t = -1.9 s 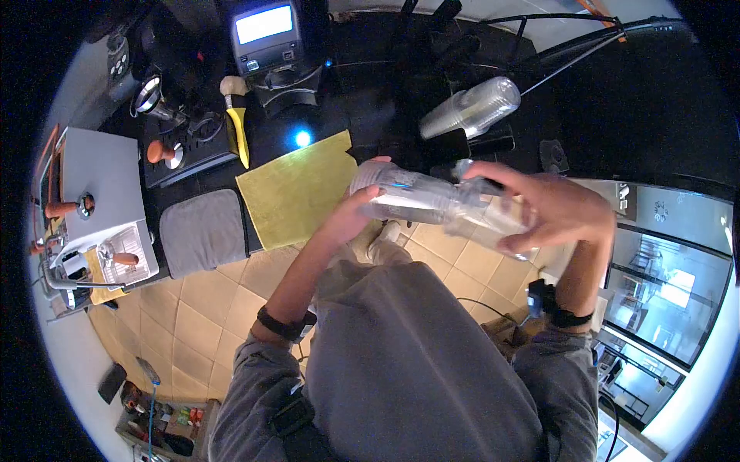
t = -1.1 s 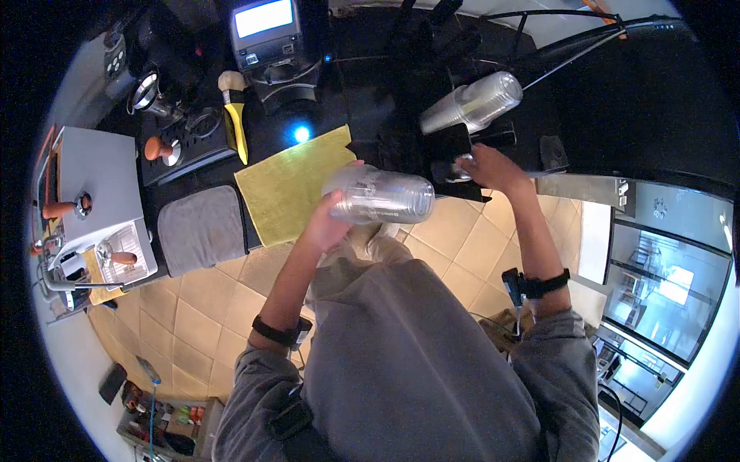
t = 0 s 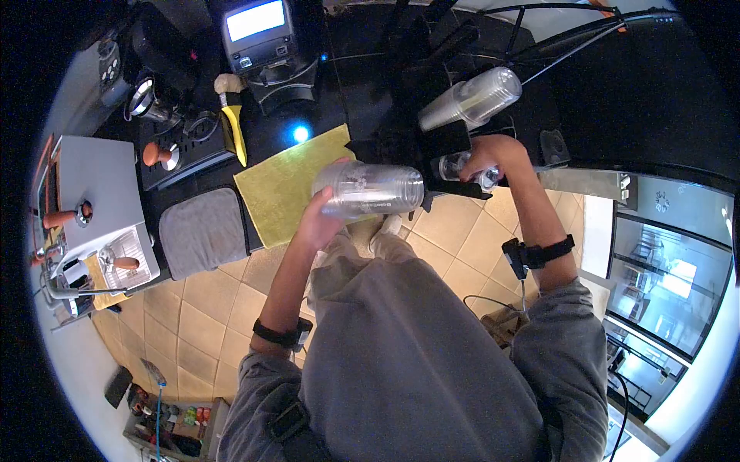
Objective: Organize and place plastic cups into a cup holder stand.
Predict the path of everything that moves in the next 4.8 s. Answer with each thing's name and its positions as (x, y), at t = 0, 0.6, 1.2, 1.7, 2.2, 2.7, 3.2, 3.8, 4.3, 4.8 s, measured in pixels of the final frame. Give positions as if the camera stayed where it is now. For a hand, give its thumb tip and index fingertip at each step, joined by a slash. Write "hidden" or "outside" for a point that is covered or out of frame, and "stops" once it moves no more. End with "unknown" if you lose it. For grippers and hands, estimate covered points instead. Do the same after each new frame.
stack of clear plastic cups: (370, 191) (406, 190) (394, 205) (378, 194) (380, 190) (344, 226) (304, 373) outside outside outside
clear plastic cup: (468, 170) (477, 206) hidden hidden hidden hidden hidden hidden hidden hidden
clear plastic cup: hidden hidden (464, 167) (507, 167) (522, 91) hidden hidden hidden hidden hidden
left hand: (327, 188)/(347, 164) (368, 182)/(387, 157) (340, 193)/(375, 172) (322, 184)/(356, 163) (318, 182)/(353, 157) (314, 217)/(329, 181) (301, 371)/(274, 351) outside/(265, 457) outside outside
right hand: (468, 181)/(477, 169) (486, 242)/(454, 164) (467, 166)/(470, 147) (519, 185)/(523, 151) (539, 95)/(542, 64) (392, 228)/(369, 172) (321, 337)/(294, 294) (281, 461)/(253, 445) outside outside

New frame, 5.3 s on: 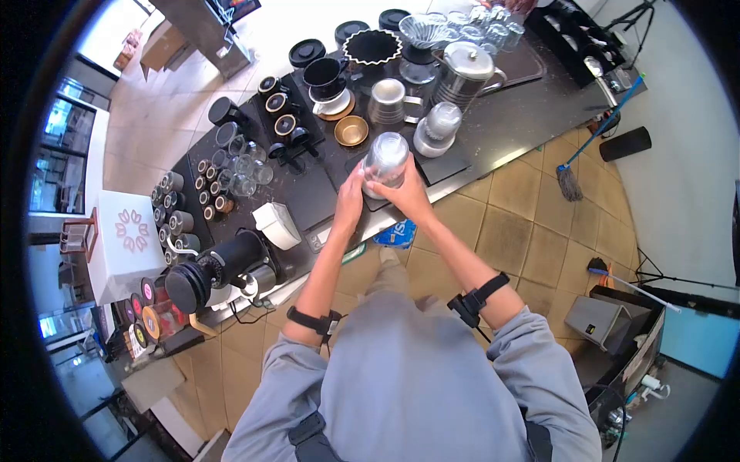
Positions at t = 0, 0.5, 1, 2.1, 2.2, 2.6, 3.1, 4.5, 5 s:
stack of clear plastic cups: (385, 162) (370, 155) (382, 153) hidden hidden hidden hidden hidden hidden
left hand: (361, 172)/(367, 164) (349, 164)/(355, 160) (394, 203)/(397, 221) (510, 414)/(501, 411) (489, 437)/(482, 434) (441, 451)/(438, 449) outside outside outside
right hand: (370, 184)/(393, 149) (364, 177)/(379, 134) (475, 217)/(470, 212) (383, 430)/(382, 425) (366, 435)/(365, 431) outside/(342, 460) outside outside outside

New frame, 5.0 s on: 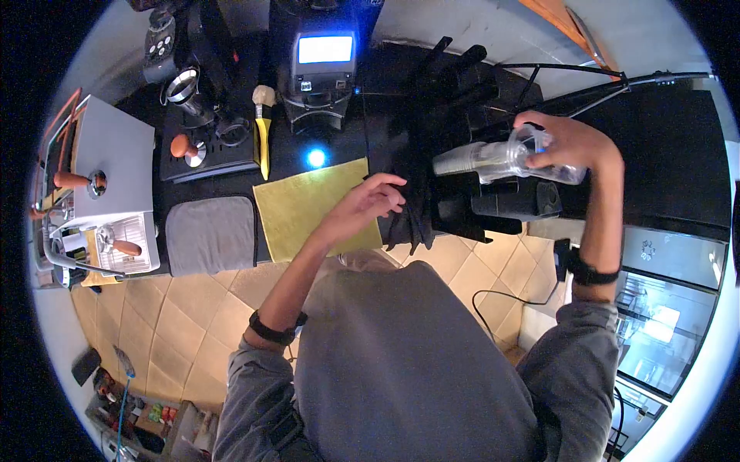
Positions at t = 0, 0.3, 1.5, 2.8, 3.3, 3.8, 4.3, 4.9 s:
stack of clear plastic cups: (546, 156) (449, 206) (376, 194) (376, 198) (371, 193) (385, 203) (373, 203) (368, 200)
clear plastic cup: hidden (505, 154) (531, 157) hidden hidden hidden hidden hidden
clear plastic cup: hidden hidden hidden (498, 164) (539, 159) (406, 204) hidden hidden
clear plastic cup: hidden hidden hidden hidden hidden (480, 158) (492, 164) (520, 160)
left hand: (395, 202)/(405, 184) (424, 204)/(438, 157) (346, 187)/(356, 164) (342, 201)/(358, 172) (342, 198)/(354, 168) (373, 210)/(382, 175) (338, 206)/(358, 177) (338, 208)/(353, 173)
right hand: (534, 171)/(515, 130) (452, 231)/(428, 176) (516, 168)/(507, 134) (486, 177)/(473, 146) (532, 177)/(514, 127) (391, 229)/(367, 169) (482, 175)/(477, 148) (508, 176)/(491, 144)

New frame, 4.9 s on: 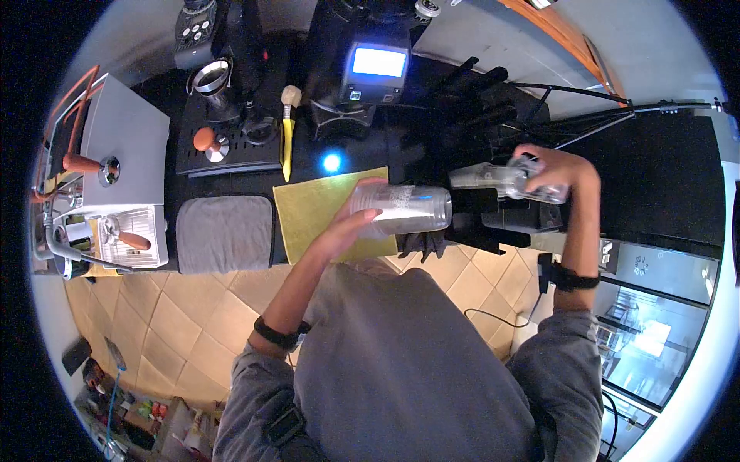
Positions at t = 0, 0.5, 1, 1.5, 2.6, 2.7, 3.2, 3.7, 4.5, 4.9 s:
stack of clear plastic cups: (400, 210) (415, 208) (404, 216) (396, 215) (345, 250) (343, 276) (291, 441) outside outside outside
clear plastic cup: (536, 180) (438, 211) hidden hidden hidden hidden hidden hidden hidden hidden
left hand: (375, 216)/(384, 183) (397, 216)/(402, 183) (369, 214)/(386, 182) (364, 215)/(377, 185) (306, 264)/(318, 230) (311, 294)/(312, 257) (308, 453)/(273, 432) outside outside outside
right hand: (526, 194)/(509, 163) (422, 236)/(405, 181) (493, 181)/(490, 159) (507, 195)/(491, 166) (357, 263)/(376, 187) (360, 278)/(367, 216) (308, 439)/(271, 414) outside outside outside

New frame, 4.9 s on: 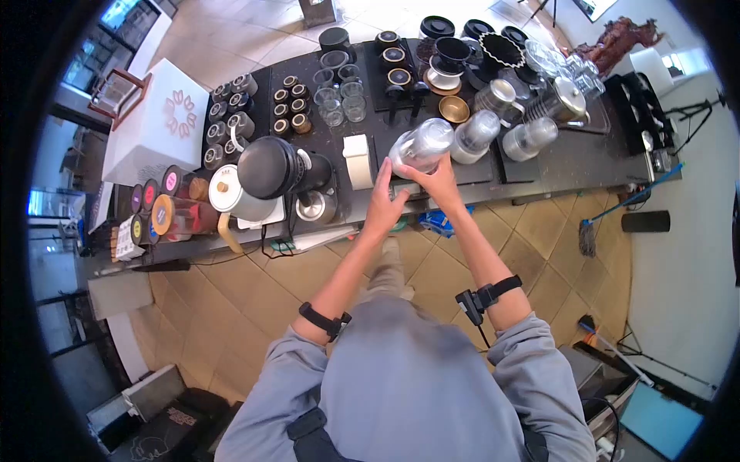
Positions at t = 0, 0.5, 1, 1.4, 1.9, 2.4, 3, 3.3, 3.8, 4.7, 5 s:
stack of clear plastic cups: (420, 148) (406, 139) (404, 139) (404, 139) hidden hidden hidden hidden hidden hidden hidden
left hand: (404, 190)/(388, 159) (407, 176)/(384, 154) (433, 200)/(436, 199) (500, 280)/(491, 286) (463, 450)/(457, 448) (411, 417)/(411, 412) (349, 461)/(350, 457) outside outside outside outside
right hand: (403, 171)/(427, 138) (393, 159)/(415, 127) (465, 205)/(477, 193) (483, 348)/(473, 350) (357, 432)/(357, 428) (301, 416)/(301, 411) (275, 421)/(278, 418) outside outside outside outside

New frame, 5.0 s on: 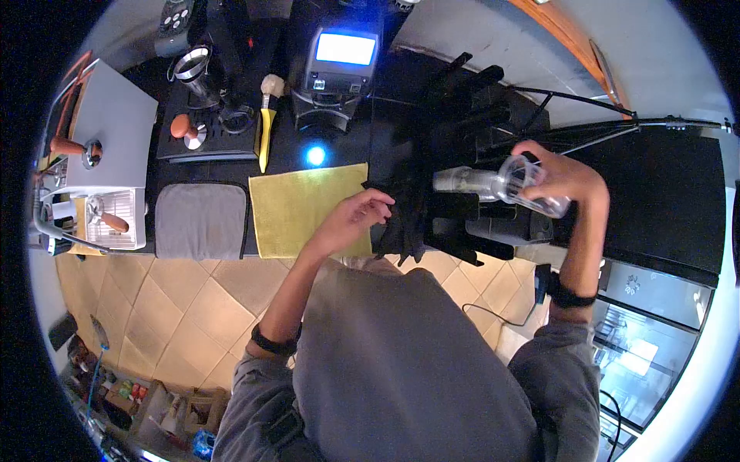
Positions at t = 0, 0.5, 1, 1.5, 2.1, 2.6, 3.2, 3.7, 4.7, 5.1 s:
stack of clear plastic cups: (533, 187) (411, 221) (350, 214) (357, 210) (386, 216) (363, 206) (359, 204) (366, 200) (384, 214) (364, 202)
clear plastic cup: hidden hidden (483, 183) (500, 190) (398, 221) hidden hidden hidden hidden hidden
left hand: (380, 209)/(389, 203) (386, 200)/(401, 186) (307, 188)/(342, 189) (316, 188)/(345, 184) (374, 195)/(389, 191) (333, 189)/(352, 182) (332, 191)/(346, 180) (342, 185)/(355, 177) (357, 206)/(372, 188) (334, 195)/(349, 181)
right hand: (526, 200)/(515, 153) (431, 203)/(422, 157) (464, 188)/(463, 161) (491, 201)/(482, 170) (392, 238)/(377, 188) (474, 180)/(474, 167) (468, 192)/(477, 182) (479, 196)/(473, 167) (476, 170)/(478, 173) (459, 191)/(461, 179)

